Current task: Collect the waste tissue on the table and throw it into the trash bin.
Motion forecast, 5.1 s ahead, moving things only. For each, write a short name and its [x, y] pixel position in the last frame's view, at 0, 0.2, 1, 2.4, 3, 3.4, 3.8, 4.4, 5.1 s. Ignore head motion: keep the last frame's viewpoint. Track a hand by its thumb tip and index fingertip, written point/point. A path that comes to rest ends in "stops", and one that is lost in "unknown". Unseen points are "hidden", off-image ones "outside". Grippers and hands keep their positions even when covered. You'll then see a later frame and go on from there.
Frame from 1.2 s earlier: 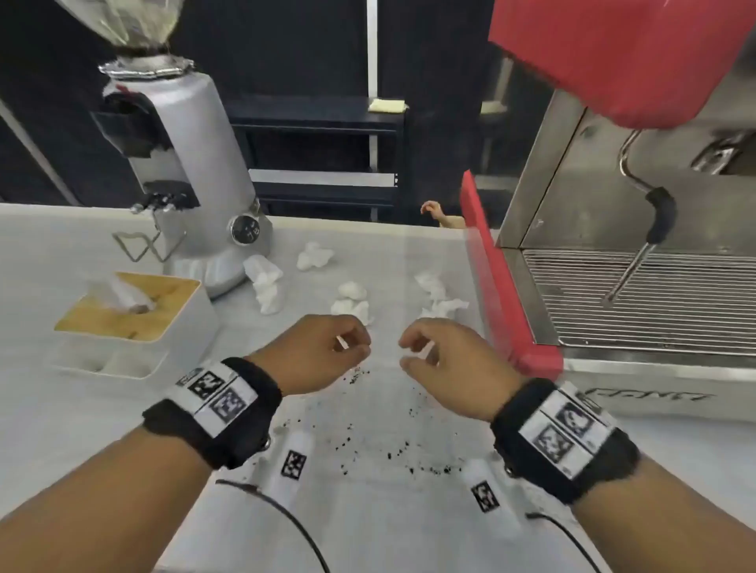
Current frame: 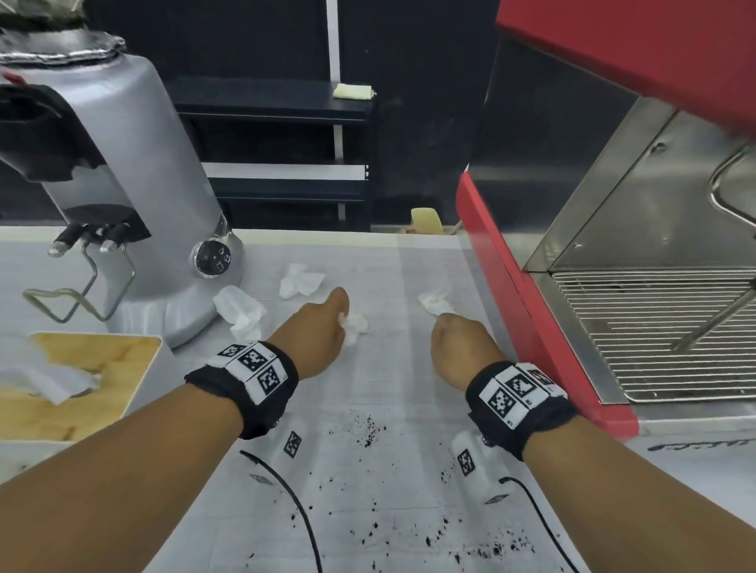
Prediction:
long crumpled white tissue: [240, 312] [240, 312] [240, 312] [287, 328] [605, 446] outside outside outside outside
crumpled white tissue: [435, 304] [435, 304] [409, 309] [360, 307] outside outside outside outside outside
left hand: [333, 325]/[340, 317] [342, 298]/[334, 312] [314, 297]/[317, 300] [299, 322]/[284, 335] [667, 485]/[641, 473] outside outside outside outside
right hand: [446, 338]/[433, 326] [429, 321]/[432, 334] [401, 307]/[416, 312] [347, 312]/[352, 305] [736, 495]/outside outside outside outside outside

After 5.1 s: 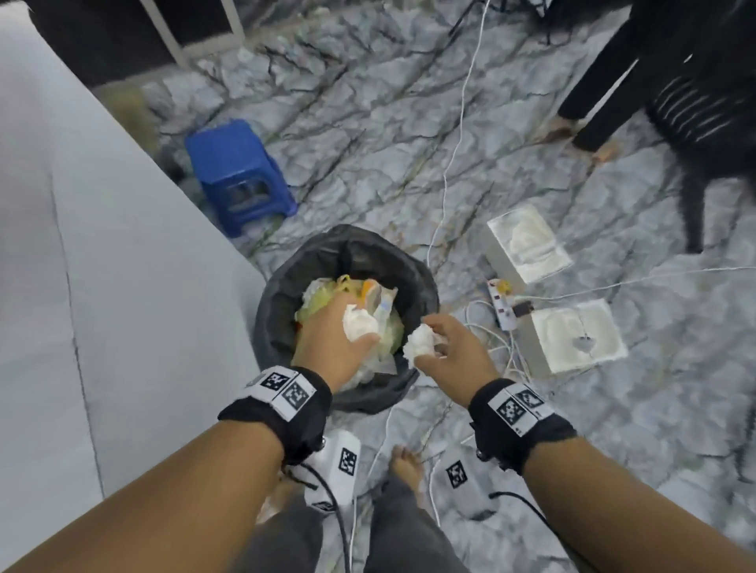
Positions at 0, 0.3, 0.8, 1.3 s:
long crumpled white tissue: [360, 323] [362, 345] [361, 344] [376, 338]
crumpled white tissue: [421, 344] [402, 348] [384, 353] [403, 326]
left hand: [378, 331]/[364, 303] [366, 346]/[358, 333] [367, 358]/[349, 325] [367, 347]/[350, 313]
right hand: [418, 360]/[422, 324] [397, 358]/[400, 331] [380, 366]/[388, 334] [412, 354]/[420, 314]

